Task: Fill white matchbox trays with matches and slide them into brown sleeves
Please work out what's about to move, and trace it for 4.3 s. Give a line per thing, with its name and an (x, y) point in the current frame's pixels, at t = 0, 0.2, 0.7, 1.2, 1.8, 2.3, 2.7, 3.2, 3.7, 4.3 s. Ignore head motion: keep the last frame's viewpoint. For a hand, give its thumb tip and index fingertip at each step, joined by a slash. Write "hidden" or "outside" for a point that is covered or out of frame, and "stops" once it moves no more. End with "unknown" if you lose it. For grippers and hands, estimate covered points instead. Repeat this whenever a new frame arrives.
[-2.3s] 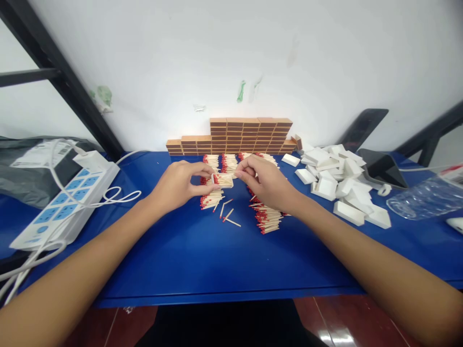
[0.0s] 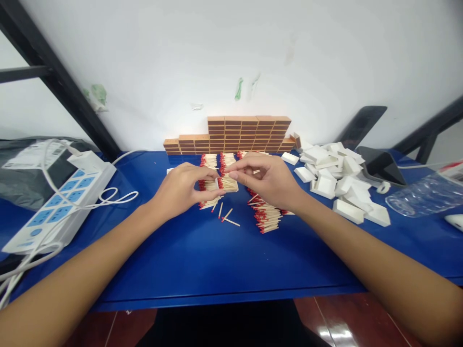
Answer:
white matchbox tray: (228, 183) (228, 184) (228, 185) (228, 187) (228, 187) (226, 186) (226, 185) (227, 182) (219, 174) (217, 173)
left hand: (225, 190)/(218, 182) (225, 191)/(219, 182) (224, 192)/(218, 181) (224, 193)/(218, 183) (224, 193)/(219, 183) (224, 193)/(219, 184) (224, 193)/(219, 183) (222, 188)/(216, 180) (213, 181)/(207, 170) (212, 181)/(206, 170)
right hand: (229, 174)/(225, 175) (227, 177)/(226, 178) (230, 183)/(232, 186) (232, 184)/(230, 187) (229, 185)/(230, 186) (227, 186)/(231, 185) (227, 184)/(232, 184) (244, 163)/(249, 164) (297, 137)/(302, 134) (302, 136)/(302, 137)

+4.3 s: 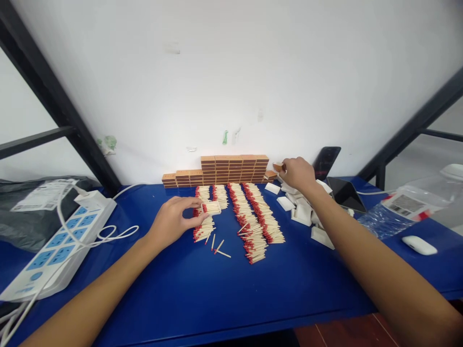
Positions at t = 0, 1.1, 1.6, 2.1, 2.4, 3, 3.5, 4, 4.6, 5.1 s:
brown matchbox sleeve: (279, 168) (230, 199) (228, 199) (220, 203) (217, 213) (154, 223) (156, 229) stops
left hand: (207, 215)/(202, 205) (207, 209)/(203, 203) (211, 209)/(205, 203) (213, 211)/(208, 201) (221, 223)/(214, 209) (153, 228)/(149, 223) (182, 207)/(175, 196) (184, 204)/(177, 196) (178, 200)/(174, 194) (176, 200)/(172, 193)
right hand: (283, 170)/(283, 170) (243, 207)/(234, 204) (243, 211)/(231, 207) (232, 222)/(230, 186) (227, 234)/(224, 195) (257, 185)/(254, 177) (271, 181)/(270, 173) (271, 180)/(270, 174) (268, 178)/(267, 172) (268, 177)/(268, 170)

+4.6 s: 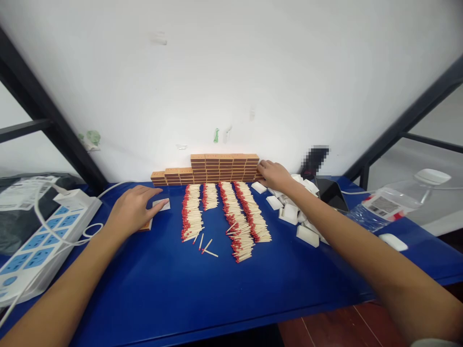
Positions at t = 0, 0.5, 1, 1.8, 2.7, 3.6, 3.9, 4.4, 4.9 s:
short stack of brown sleeves: (260, 173) (260, 172) (261, 172) (262, 173) (265, 175) (136, 234) (139, 238) (134, 245) (137, 247)
left hand: (167, 200)/(163, 194) (165, 199)/(161, 193) (165, 198)/(159, 191) (164, 199)/(161, 194) (161, 197)/(159, 192) (144, 203)/(137, 205) (144, 203)/(140, 204) (143, 202)/(141, 199) (145, 201)/(141, 200)
right hand: (259, 177)/(258, 171) (260, 177)/(259, 170) (260, 176)/(259, 169) (260, 177)/(259, 172) (264, 180)/(262, 174) (145, 257)/(147, 238) (143, 260)/(138, 237) (118, 266)/(135, 245) (138, 264)/(128, 244)

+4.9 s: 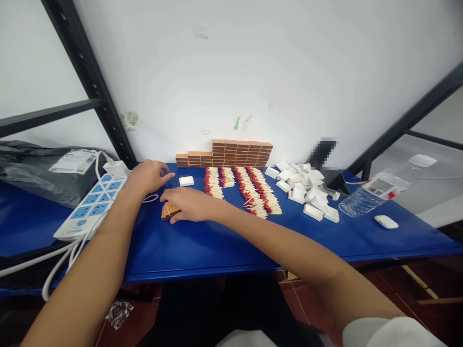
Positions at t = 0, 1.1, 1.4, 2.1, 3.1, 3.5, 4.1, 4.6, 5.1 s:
short stack of brown sleeves: (171, 208) (174, 173) stops
tall stack of brown sleeves: (265, 151) (265, 151) (265, 151) (266, 143) (200, 155) (189, 163) (188, 169) stops
left hand: (173, 175)/(168, 175) (163, 157)/(160, 154) (167, 157)/(163, 153) (163, 155)/(161, 152) (166, 160)/(163, 156) (169, 164)/(167, 163) (170, 179)/(175, 173) (171, 174)/(172, 162) (167, 165)/(177, 146)
right hand: (172, 221)/(164, 204) (186, 166)/(183, 157) (260, 143)/(264, 127) (263, 154)/(262, 138) (206, 167)/(197, 146) (195, 164)/(186, 156) (192, 182)/(185, 167) (203, 165)/(200, 151) (288, 166)/(289, 170)

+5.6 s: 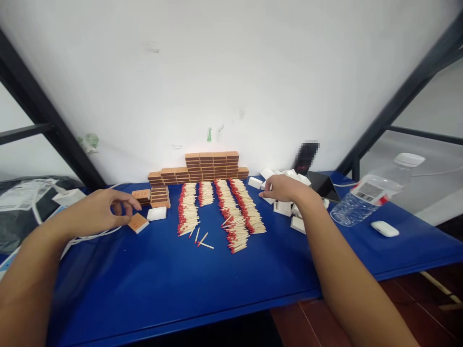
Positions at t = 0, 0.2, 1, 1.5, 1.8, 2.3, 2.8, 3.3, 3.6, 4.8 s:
white matchbox tray: (157, 213) (157, 213) (168, 212) (176, 213) (181, 213) (189, 216) (183, 210) (183, 212) (187, 215) (182, 211)
red-tipped match: (206, 245) (206, 245) (204, 244) (199, 250) (198, 220) hidden hidden hidden hidden hidden
red-tipped match: (203, 239) (203, 239) (203, 239) (203, 239) (203, 239) (203, 239) (198, 237) (198, 238) (196, 224) hidden
red-tipped match: (197, 234) (197, 234) (197, 234) (197, 234) (197, 234) (197, 234) (197, 234) (197, 234) (197, 234) (187, 240)
left hand: (129, 216)/(138, 210) (145, 224)/(144, 215) (166, 220)/(160, 221) unknown
right hand: (261, 196)/(268, 196) (260, 194)/(267, 196) (211, 248)/(217, 246) (209, 244)/(211, 248) (205, 221)/(207, 222) (199, 221)/(202, 222) (201, 237)/(197, 238) (201, 238)/(203, 236) (203, 223)/(205, 225) (194, 232)/(196, 235)

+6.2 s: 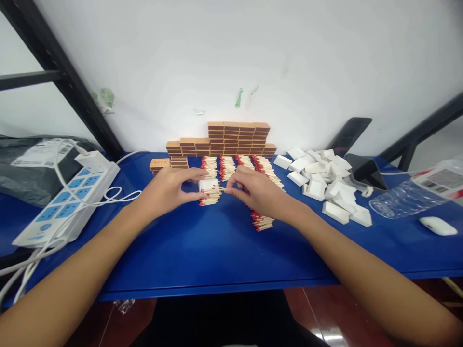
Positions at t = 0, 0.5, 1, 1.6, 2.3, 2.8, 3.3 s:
white matchbox tray: (208, 186) (215, 194) (216, 190) (203, 175) (204, 177) (207, 181) (209, 182)
red-tipped match: hidden hidden hidden hidden (208, 208) (211, 202) (215, 185)
left hand: (208, 196)/(209, 176) (215, 204)/(217, 180) (215, 203)/(215, 178) (204, 183)/(202, 163) (204, 183)/(202, 164) (206, 189)/(206, 169) (210, 191)/(208, 171)
right hand: (227, 190)/(229, 191) (225, 193)/(226, 193) (226, 191)/(229, 192) (223, 191)/(228, 192) (215, 206)/(215, 206) (219, 198)/(220, 202) (221, 188)/(221, 190)

